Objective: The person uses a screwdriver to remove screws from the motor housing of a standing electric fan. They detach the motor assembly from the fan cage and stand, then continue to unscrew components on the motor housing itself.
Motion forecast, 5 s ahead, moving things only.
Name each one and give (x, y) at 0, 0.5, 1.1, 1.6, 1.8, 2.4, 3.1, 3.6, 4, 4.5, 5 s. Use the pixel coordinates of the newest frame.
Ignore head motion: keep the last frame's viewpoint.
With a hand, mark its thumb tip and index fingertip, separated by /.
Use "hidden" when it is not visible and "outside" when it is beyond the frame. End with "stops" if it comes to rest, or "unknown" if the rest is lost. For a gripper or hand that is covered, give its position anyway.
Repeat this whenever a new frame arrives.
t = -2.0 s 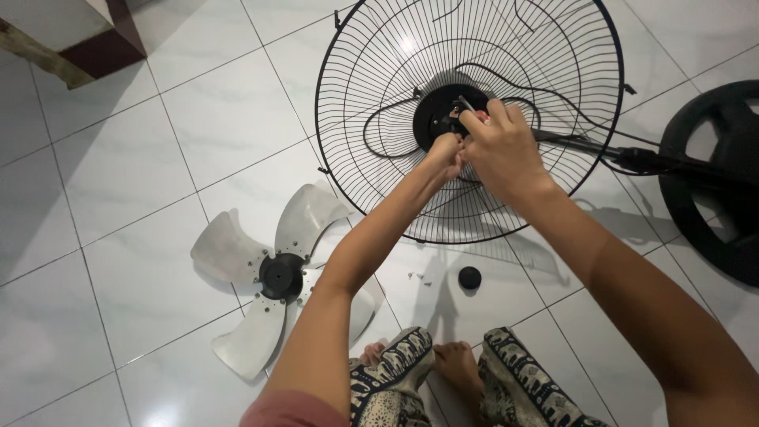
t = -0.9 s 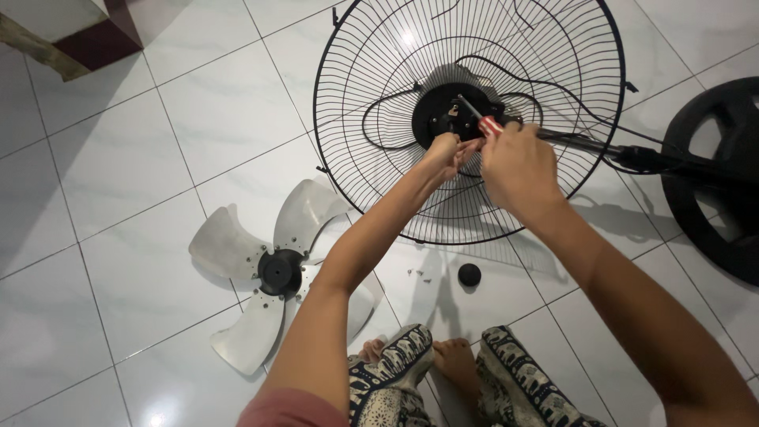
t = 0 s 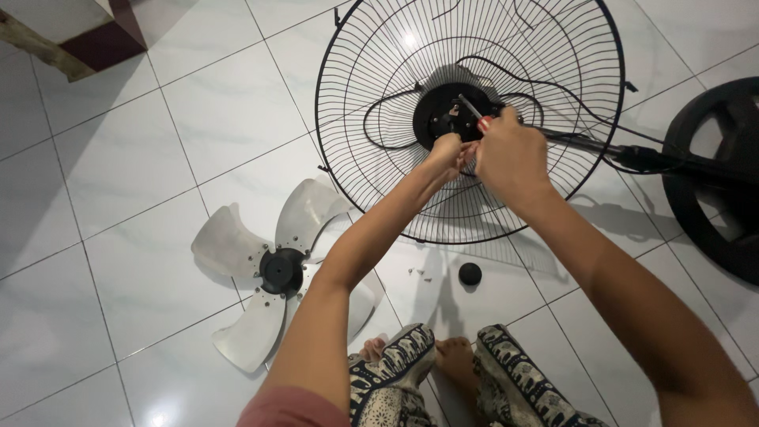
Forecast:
red-handled screwdriver: (484, 122) (503, 115) (486, 99) (493, 126) (484, 123) (479, 122) (482, 110) (484, 109) (496, 105) (488, 124) (493, 151)
right hand: (482, 144)/(496, 134) (516, 131)/(532, 121) (502, 100)/(511, 109) (506, 157)/(515, 147) (485, 142)/(502, 122) (485, 157)/(502, 143) (486, 113)/(517, 78) (484, 112)/(504, 103) (501, 128)/(526, 93) (497, 154)/(507, 121) (502, 176)/(515, 161)

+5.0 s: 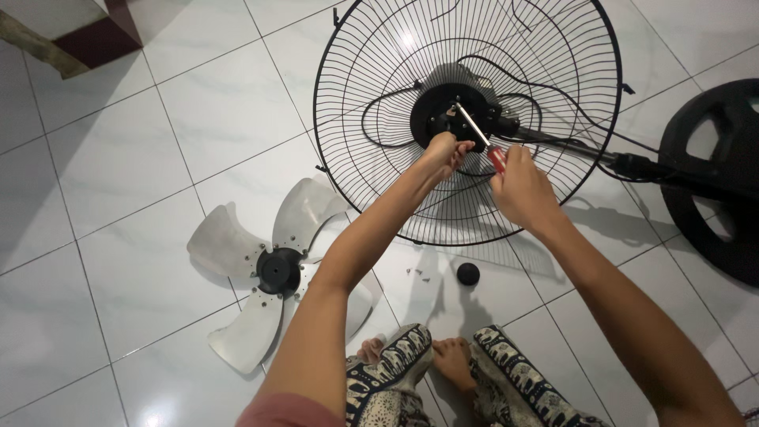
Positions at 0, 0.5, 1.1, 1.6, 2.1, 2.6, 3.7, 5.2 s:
red-handled screwdriver: (491, 151) (471, 93) (474, 87) (473, 91) (465, 94) (450, 91) (446, 94) (450, 89)
left hand: (453, 139)/(472, 145) (449, 144)/(461, 157) (451, 145)/(462, 154) (454, 146)/(466, 149) (453, 148)/(467, 150) (453, 146)/(462, 148) stops
right hand: (500, 176)/(513, 161) (453, 101)/(474, 122) (461, 100)/(465, 111) (458, 99)/(462, 111) (460, 101)/(464, 103) (458, 106)/(466, 97) (451, 113)/(462, 97) (448, 110)/(464, 100)

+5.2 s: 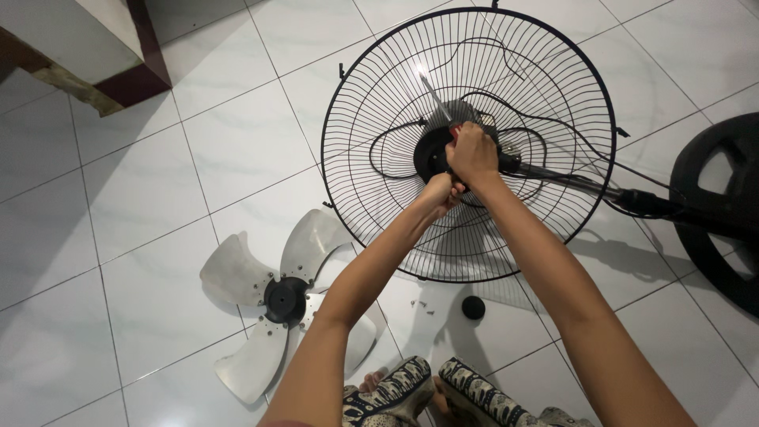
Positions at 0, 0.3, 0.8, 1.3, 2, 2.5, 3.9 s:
red-handled screwdriver: (452, 126) (448, 135) (446, 150) (458, 146) (458, 316) (477, 308) (592, 243)
black wire fan cage with centre ring: (466, 147) (466, 147) (459, 167) (458, 175) (454, 198) (454, 198) (445, 203)
black fan motor on stand: (453, 140) (451, 141) (452, 139) (451, 138) (452, 161) (453, 165) (448, 157)
left hand: (451, 180)/(460, 180) (451, 177)/(456, 183) (451, 173)/(454, 186) (449, 172)/(453, 188) (446, 182)/(450, 195) (445, 178)/(451, 193) (441, 208)/(449, 217)
right hand: (451, 145)/(466, 137) (453, 150)/(464, 144) (451, 165)/(462, 154) (462, 162)/(472, 159) (448, 325)/(452, 325) (467, 303)/(469, 305) (576, 225)/(563, 230)

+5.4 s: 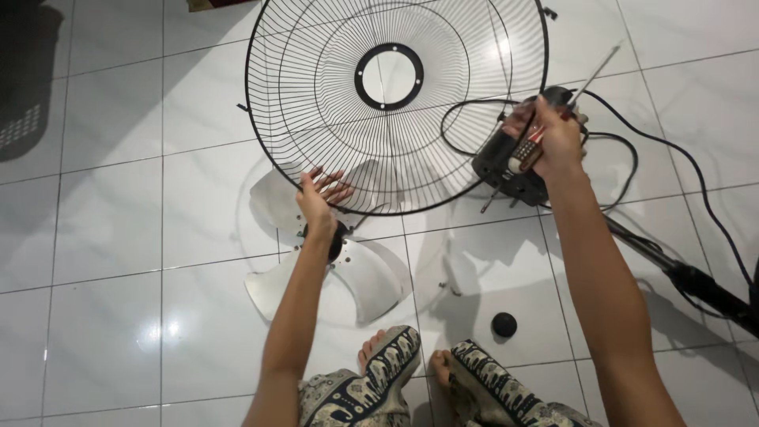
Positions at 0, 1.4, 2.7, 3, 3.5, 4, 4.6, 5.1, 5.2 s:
red-handled screwdriver: (551, 123) (553, 249) (622, 252) (625, 257) (628, 255) (641, 267) (654, 280) (644, 298) (642, 286)
black wire fan cage with centre ring: (389, 77) (385, 58) (358, 56) stops
black fan motor on stand: (522, 148) (536, 135) (520, 136) (519, 136) (521, 143) (520, 159) (519, 179) stops
left hand: (302, 173)/(321, 169) (397, 136)/(400, 138) (462, 174)/(451, 158) (470, 182)/(466, 187) (470, 195)/(469, 202) (472, 217)/(472, 221) (482, 244)/(482, 250) (459, 209)/(463, 216) (457, 208)/(461, 215)
right hand: (543, 95)/(526, 105) (529, 250)/(532, 248) (594, 243)/(608, 230) (597, 249)/(614, 237) (599, 252)/(616, 242) (615, 269)/(623, 259) (627, 283)/(640, 275) (625, 286)/(631, 283) (617, 274)/(619, 281)

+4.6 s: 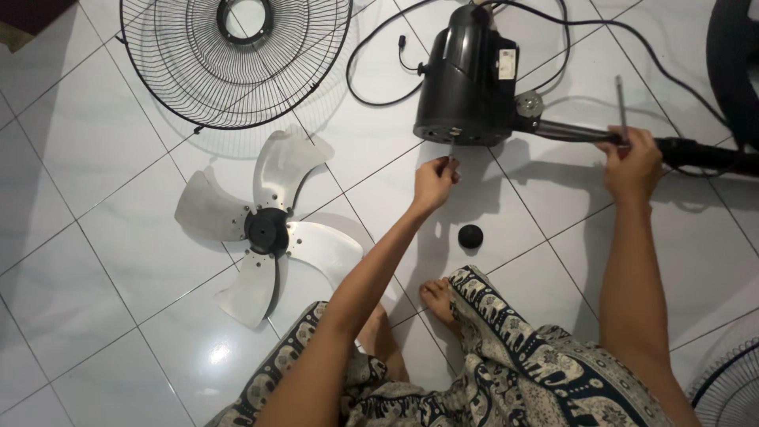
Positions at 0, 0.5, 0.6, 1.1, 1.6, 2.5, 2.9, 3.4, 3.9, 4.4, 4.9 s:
red-handled screwdriver: (624, 133) (617, 154) (613, 144) (519, 186) (515, 180) stops
black fan motor on stand: (467, 83) (472, 85) (471, 82) (463, 70) (472, 74) (466, 94) (468, 104) (471, 105) (470, 104) (469, 122) (463, 129)
black round switch cap with power cord: (470, 20) (470, 20) (470, 20) (470, 20) (470, 20) (471, 25) (468, 41) (472, 35) (472, 35) (470, 47) (464, 51)
left hand: (454, 163)/(456, 169) (421, 137)/(427, 143) (419, 137)/(425, 142) (420, 86)/(388, 89) (479, 85)/(408, 76) (475, 120)/(413, 83) (478, 144)/(409, 87) (475, 148)/(411, 89) (476, 148)/(409, 92) (513, 67)/(424, 47) (496, 62)/(409, 39)
right hand: (600, 146)/(611, 134) (599, 150)/(604, 145) (589, 141)/(592, 147) (505, 189)/(514, 185) outside (450, 24)/(475, 4) (445, 44)/(481, 31) outside outside (496, 44)/(483, 47) (487, 57)/(466, 69)

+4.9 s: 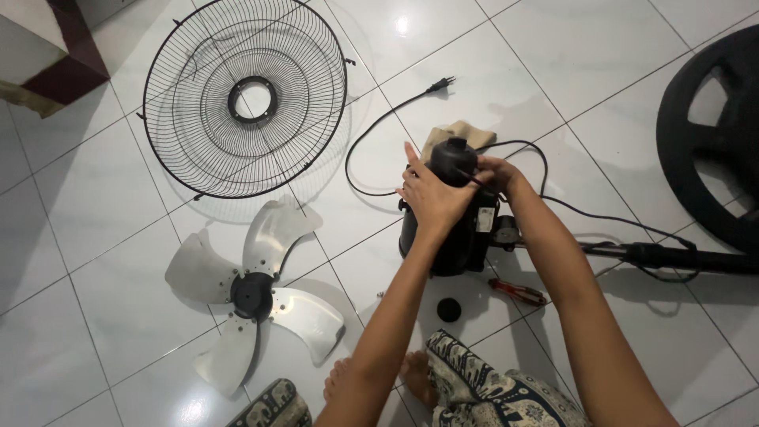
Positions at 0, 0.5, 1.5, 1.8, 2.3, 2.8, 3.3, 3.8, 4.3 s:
black fan motor on stand: (451, 221) (445, 230) (450, 213) (452, 217) (446, 221) (448, 232) (451, 239) stops
black round switch cap with power cord: (453, 161) (434, 162) (534, 149) (521, 117) stops
left hand: (482, 175)/(403, 146) (451, 168)/(399, 158) (427, 220)/(386, 192) (451, 222)/(399, 170) (437, 247)/(403, 209) (423, 273)/(403, 202) (423, 275)/(406, 205) stops
right hand: (474, 155)/(455, 161) (448, 158)/(433, 162) (537, 171)/(538, 133) (514, 224)/(520, 224) (505, 253)/(515, 249) (512, 253)/(518, 254) stops

